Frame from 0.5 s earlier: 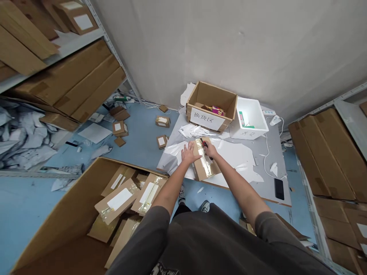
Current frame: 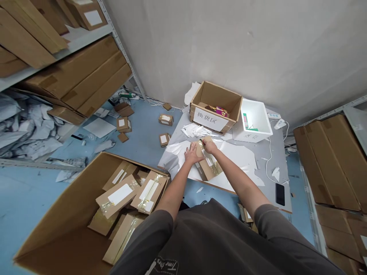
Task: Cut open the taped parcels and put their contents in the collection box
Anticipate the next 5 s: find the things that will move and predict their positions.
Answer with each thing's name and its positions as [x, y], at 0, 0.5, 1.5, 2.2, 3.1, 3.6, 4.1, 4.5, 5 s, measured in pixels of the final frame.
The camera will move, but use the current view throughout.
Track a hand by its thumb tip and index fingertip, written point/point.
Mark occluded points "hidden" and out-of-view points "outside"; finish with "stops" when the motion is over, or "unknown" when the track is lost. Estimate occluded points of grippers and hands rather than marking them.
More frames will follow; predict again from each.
red and black utility knife: [205, 146] [204, 144] [219, 171] [223, 180] [241, 187] [232, 179] [228, 172] [235, 185] [238, 187]
left hand: [206, 157]/[197, 144] [205, 159]/[197, 144] [205, 159]/[197, 144] [204, 158]/[196, 144] [211, 174]/[220, 165] [212, 180]/[219, 167] [212, 181]/[219, 168] [212, 181]/[219, 166] [214, 166]/[220, 158]

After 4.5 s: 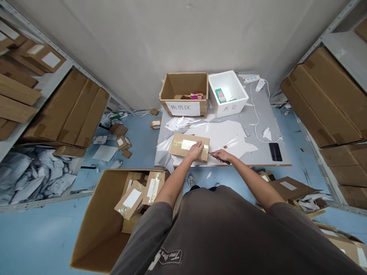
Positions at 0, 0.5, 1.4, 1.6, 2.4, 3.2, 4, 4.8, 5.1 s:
small taped cardboard parcel: [190, 147] [189, 147] [189, 148] [189, 148] [189, 148] [188, 148] [186, 147] [186, 146] [185, 142]
red and black utility knife: [220, 158] [224, 160] [219, 149] [220, 149] [218, 144] [218, 150] [198, 132] [201, 150] [199, 143]
left hand: [201, 162]/[204, 147] [199, 148]/[203, 139] [201, 148]/[203, 142] [201, 148]/[203, 142] [200, 147]/[202, 143] [198, 146]/[199, 143] [185, 158]/[174, 153] [185, 158]/[179, 150] [185, 162]/[192, 155]
right hand: [210, 154]/[213, 157] [219, 154]/[218, 157] [215, 151]/[213, 149] [215, 150]/[213, 148] [214, 148]/[212, 146] [212, 151]/[215, 149] [193, 131]/[197, 133] [193, 153]/[200, 152] [193, 147]/[198, 144]

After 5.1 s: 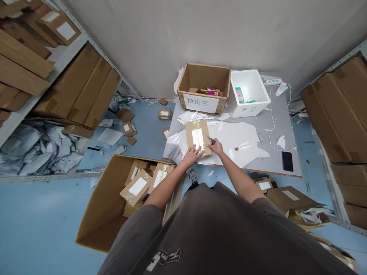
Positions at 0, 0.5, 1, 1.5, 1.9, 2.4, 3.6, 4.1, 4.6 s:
small taped cardboard parcel: [198, 138] [197, 140] [199, 145] stops
red and black utility knife: [213, 142] [224, 145] [226, 152] [225, 150] [228, 159] [234, 164] [238, 153] [251, 156] [251, 156]
left hand: [196, 159]/[205, 153] [205, 161]/[210, 149] [210, 160]/[213, 147] [210, 161]/[212, 147] [210, 161]/[213, 147] [209, 148]/[213, 140] [211, 147]/[213, 142] stops
right hand: [206, 145]/[212, 143] [220, 141]/[223, 141] [225, 154]/[224, 152] [223, 153]/[223, 152] [222, 156]/[221, 158] [231, 160]/[229, 160] [235, 150]/[236, 152] [255, 150]/[254, 154] [232, 151]/[232, 146]

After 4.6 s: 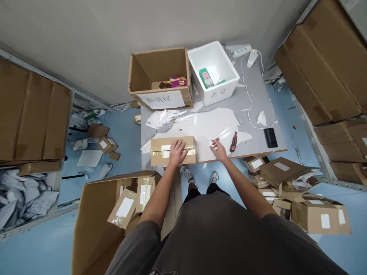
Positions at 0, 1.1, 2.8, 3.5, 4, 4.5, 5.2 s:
small taped cardboard parcel: [173, 151] [172, 148] [167, 157] [165, 153] stops
left hand: [187, 149]/[186, 143] [173, 157]/[165, 148] [170, 181]/[168, 178] [172, 178]/[170, 177] [169, 177]/[168, 176] [163, 177]/[162, 176] [161, 176]/[160, 176]
right hand: [211, 146]/[210, 140] [173, 163]/[184, 155] [180, 155]/[182, 149] [164, 141]/[157, 131] [159, 144]/[157, 139] [166, 152]/[163, 141] [161, 153]/[160, 147]

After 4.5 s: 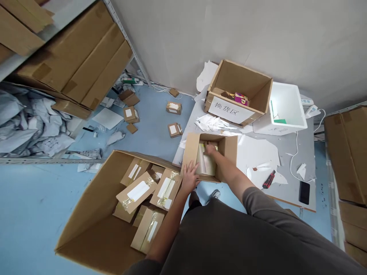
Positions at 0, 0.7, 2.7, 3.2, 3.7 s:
yellow-green plastic packet: [206, 160] [207, 162] [237, 171] [232, 165] [231, 166]
left hand: [200, 182]/[199, 180] [199, 180]/[198, 179] [227, 168]/[228, 170] [233, 176]/[233, 170] unknown

